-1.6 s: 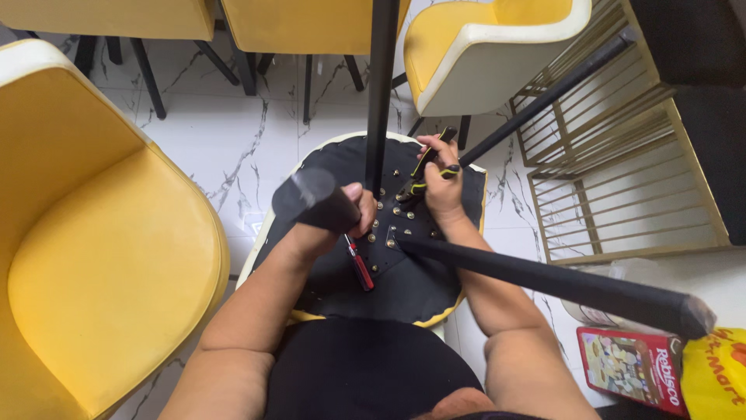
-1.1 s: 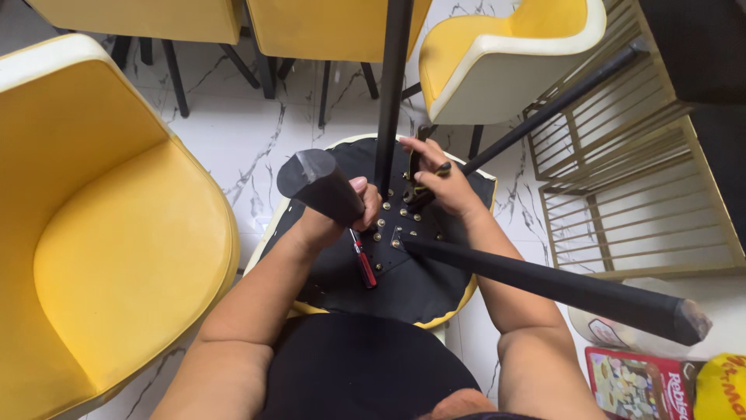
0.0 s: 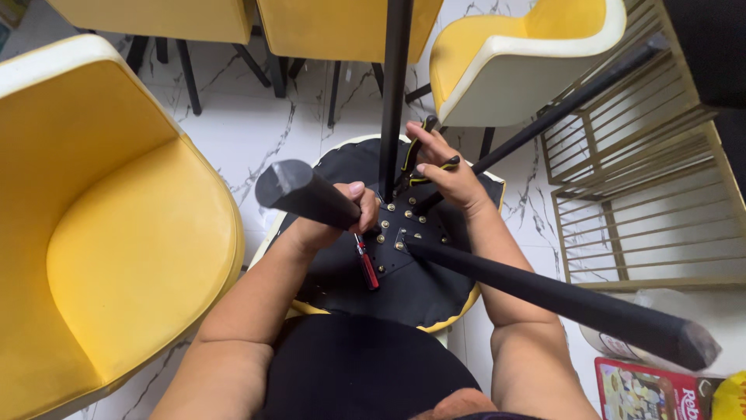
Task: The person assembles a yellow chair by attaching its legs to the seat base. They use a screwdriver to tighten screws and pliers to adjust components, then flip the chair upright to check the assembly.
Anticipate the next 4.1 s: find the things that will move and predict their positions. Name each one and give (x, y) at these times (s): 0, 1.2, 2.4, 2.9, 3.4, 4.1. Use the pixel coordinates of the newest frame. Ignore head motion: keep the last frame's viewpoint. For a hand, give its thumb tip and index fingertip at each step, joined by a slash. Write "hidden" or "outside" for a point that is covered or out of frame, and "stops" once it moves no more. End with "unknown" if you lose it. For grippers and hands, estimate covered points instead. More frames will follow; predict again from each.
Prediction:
black and yellow pliers: (417, 163) (423, 175) (402, 183) (402, 181) (395, 182) (395, 183)
right hand: (420, 171)/(409, 128) (428, 176)/(425, 155) (418, 185)/(387, 172) (418, 189)/(405, 190) (413, 182)/(384, 173) (413, 181)/(383, 171)

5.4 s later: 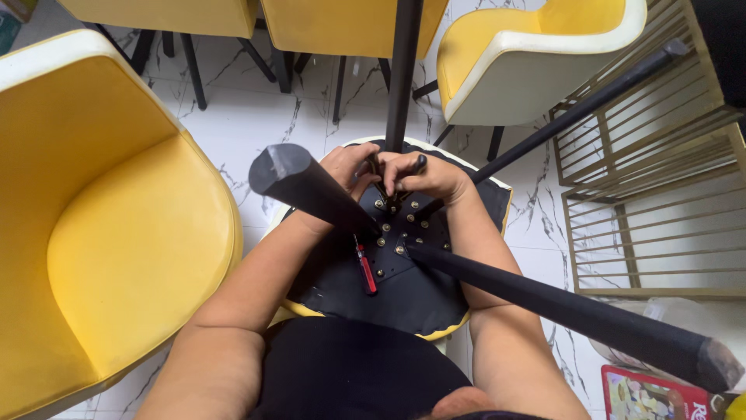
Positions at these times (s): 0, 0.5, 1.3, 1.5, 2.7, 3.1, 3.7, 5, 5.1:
left hand: (375, 175)/(375, 146) (387, 183)/(394, 157) (384, 179)/(388, 149) (386, 179)/(387, 144) (397, 180)/(406, 148) (386, 176)/(386, 143) (384, 177)/(381, 146) (385, 166)/(401, 140) (383, 167)/(397, 140)
right hand: (402, 194)/(394, 196) (414, 199)/(391, 194) (407, 189)/(403, 189) (405, 180)/(404, 181) (422, 189)/(421, 191) (410, 177)/(410, 179) (406, 175)/(409, 178) (413, 189)/(391, 180) (410, 189)/(386, 178)

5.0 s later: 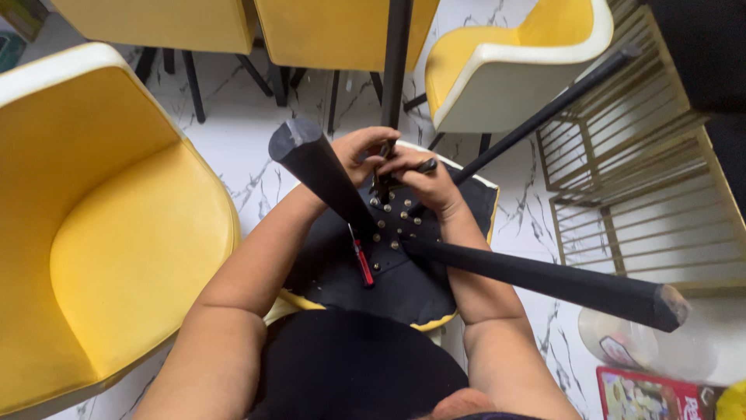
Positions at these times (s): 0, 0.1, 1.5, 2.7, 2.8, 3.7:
left hand: (379, 162)/(394, 136) (377, 163)/(390, 136) (369, 159)/(369, 130) (388, 157)/(402, 131) (386, 158)/(397, 130) (375, 165)/(380, 139)
right hand: (406, 183)/(384, 175) (403, 184)/(380, 173) (391, 173)/(386, 176) (401, 178)/(402, 181) (396, 179)/(399, 183) (393, 187)/(390, 189)

